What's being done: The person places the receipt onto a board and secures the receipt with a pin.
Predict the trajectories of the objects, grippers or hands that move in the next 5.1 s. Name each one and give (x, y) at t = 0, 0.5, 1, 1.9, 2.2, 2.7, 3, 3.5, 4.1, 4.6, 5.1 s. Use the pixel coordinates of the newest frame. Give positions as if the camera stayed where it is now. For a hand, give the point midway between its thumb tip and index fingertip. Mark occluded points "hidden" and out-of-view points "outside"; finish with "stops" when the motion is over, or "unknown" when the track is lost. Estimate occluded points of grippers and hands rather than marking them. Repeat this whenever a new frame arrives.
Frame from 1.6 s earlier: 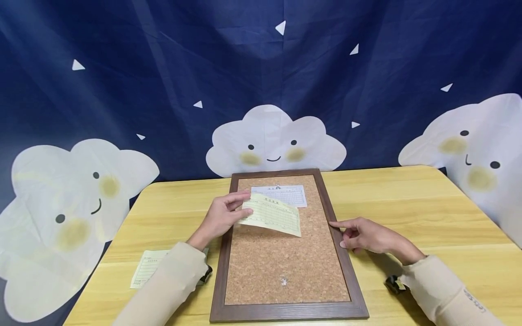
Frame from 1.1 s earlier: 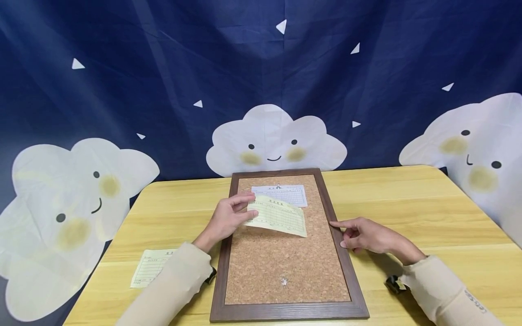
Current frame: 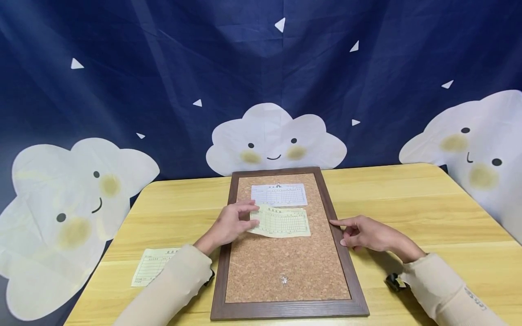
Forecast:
left hand: (257, 217) (258, 221) (260, 221) (260, 224) (258, 224) (259, 224) (259, 224) (259, 224) (255, 225) stops

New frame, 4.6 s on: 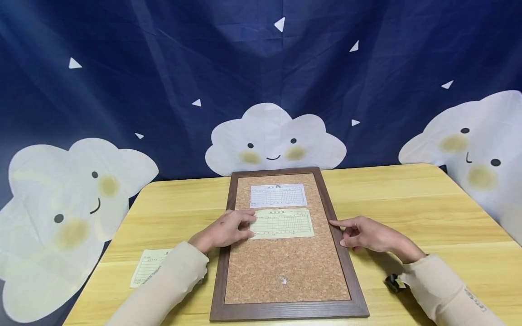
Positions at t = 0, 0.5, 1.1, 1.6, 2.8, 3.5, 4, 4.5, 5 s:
right hand: (334, 233) (334, 233) (334, 233) (334, 233) (340, 232) (354, 228) (365, 226) (369, 229) (364, 231)

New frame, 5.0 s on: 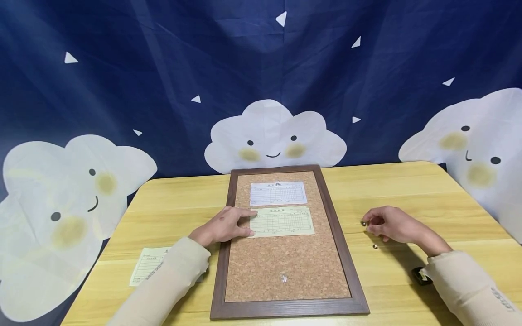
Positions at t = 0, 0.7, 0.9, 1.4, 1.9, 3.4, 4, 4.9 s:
small metal thumbtack: (363, 223) (362, 223) (362, 223) (362, 224) (360, 224) (347, 216) (340, 214) (333, 208)
right hand: (364, 229) (363, 228) (363, 229) (364, 230) (362, 228) (347, 220) (342, 219) (333, 213)

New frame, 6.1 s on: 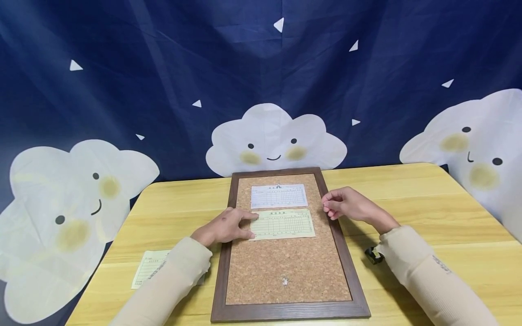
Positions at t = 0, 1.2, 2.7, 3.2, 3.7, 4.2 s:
small metal thumbtack: (322, 201) (306, 202) (293, 198) (289, 200) (287, 201) (284, 200)
right hand: (323, 206) (308, 204) (296, 200) (291, 201) (288, 202) (284, 202)

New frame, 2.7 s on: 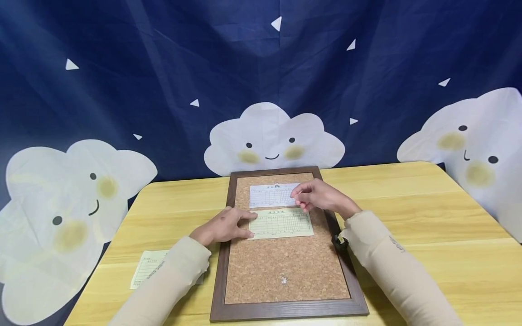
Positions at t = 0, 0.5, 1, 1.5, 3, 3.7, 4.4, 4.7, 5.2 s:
small metal thumbtack: (291, 197) (287, 199) (285, 200) (282, 199) (277, 208) stops
right hand: (294, 199) (289, 201) (286, 201) (282, 202) (277, 208) stops

